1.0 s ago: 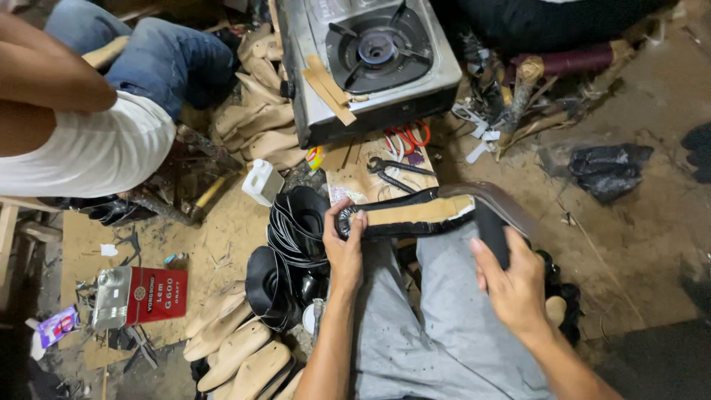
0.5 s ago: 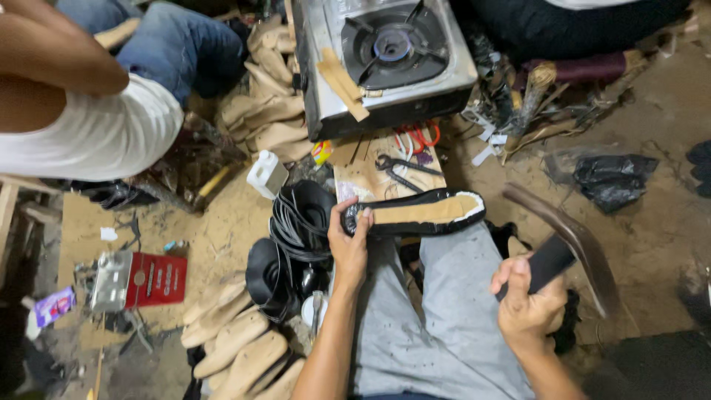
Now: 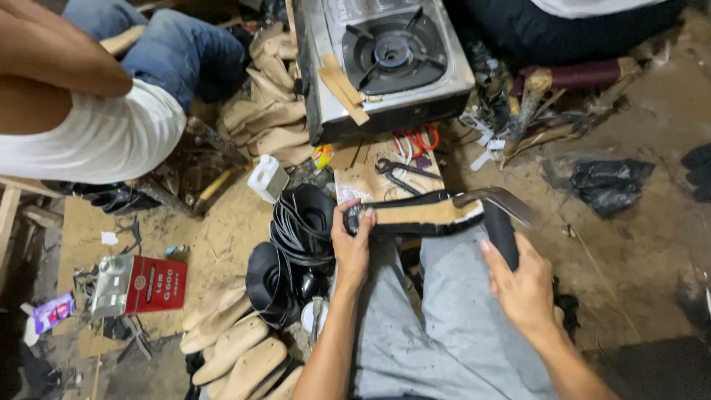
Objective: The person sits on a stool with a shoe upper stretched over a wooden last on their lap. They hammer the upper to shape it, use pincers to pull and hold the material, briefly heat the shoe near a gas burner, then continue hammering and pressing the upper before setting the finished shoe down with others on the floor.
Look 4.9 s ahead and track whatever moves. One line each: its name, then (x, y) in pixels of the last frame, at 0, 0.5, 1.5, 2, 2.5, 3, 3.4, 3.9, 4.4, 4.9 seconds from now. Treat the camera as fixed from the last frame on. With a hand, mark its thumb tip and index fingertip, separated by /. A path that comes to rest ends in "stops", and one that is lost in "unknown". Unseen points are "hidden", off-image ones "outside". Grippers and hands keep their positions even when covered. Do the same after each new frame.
black shoe on wooden last: (416, 214) (419, 216) (414, 225) (424, 243) (444, 306) (420, 287) (414, 286) (424, 282) (450, 267) (448, 275)
metal hammer with black handle: (499, 227) (413, 251) (522, 389) (533, 372) stops
left hand: (371, 213)/(362, 202) (345, 207)/(359, 205) (330, 219)/(347, 200) (336, 219)/(370, 222) (410, 261)/(432, 254) (352, 213)/(417, 208) (352, 216)/(410, 218) (384, 225)/(413, 212) (420, 246)/(417, 208) (437, 275)/(420, 229)
right hand: (482, 248)/(487, 259) (414, 258)/(421, 251) (543, 330)/(539, 338) (477, 305)/(460, 303) (472, 316)/(434, 306) (426, 351)/(453, 289) (427, 347)/(448, 288) (433, 344)/(460, 296) (483, 305)/(446, 307) (476, 310)/(442, 315)

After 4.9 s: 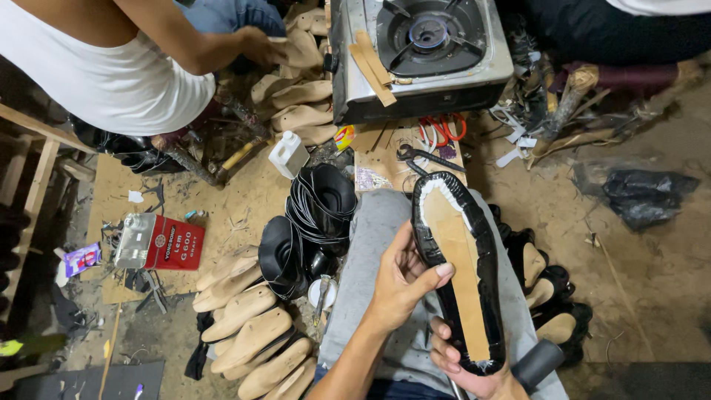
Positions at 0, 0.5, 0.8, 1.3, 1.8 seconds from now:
black shoe on wooden last: (458, 270) (579, 271) (571, 343) (598, 349) (561, 340)
left hand: (446, 268)/(435, 219) (391, 255)/(389, 229) (388, 254)/(390, 233) (375, 261)/(376, 242) (376, 260)/(378, 242)
right hand: (482, 308)/(447, 308) (616, 298)/(574, 285) (572, 348)/(562, 359) (604, 356)/(596, 362) (496, 355)/(493, 348)

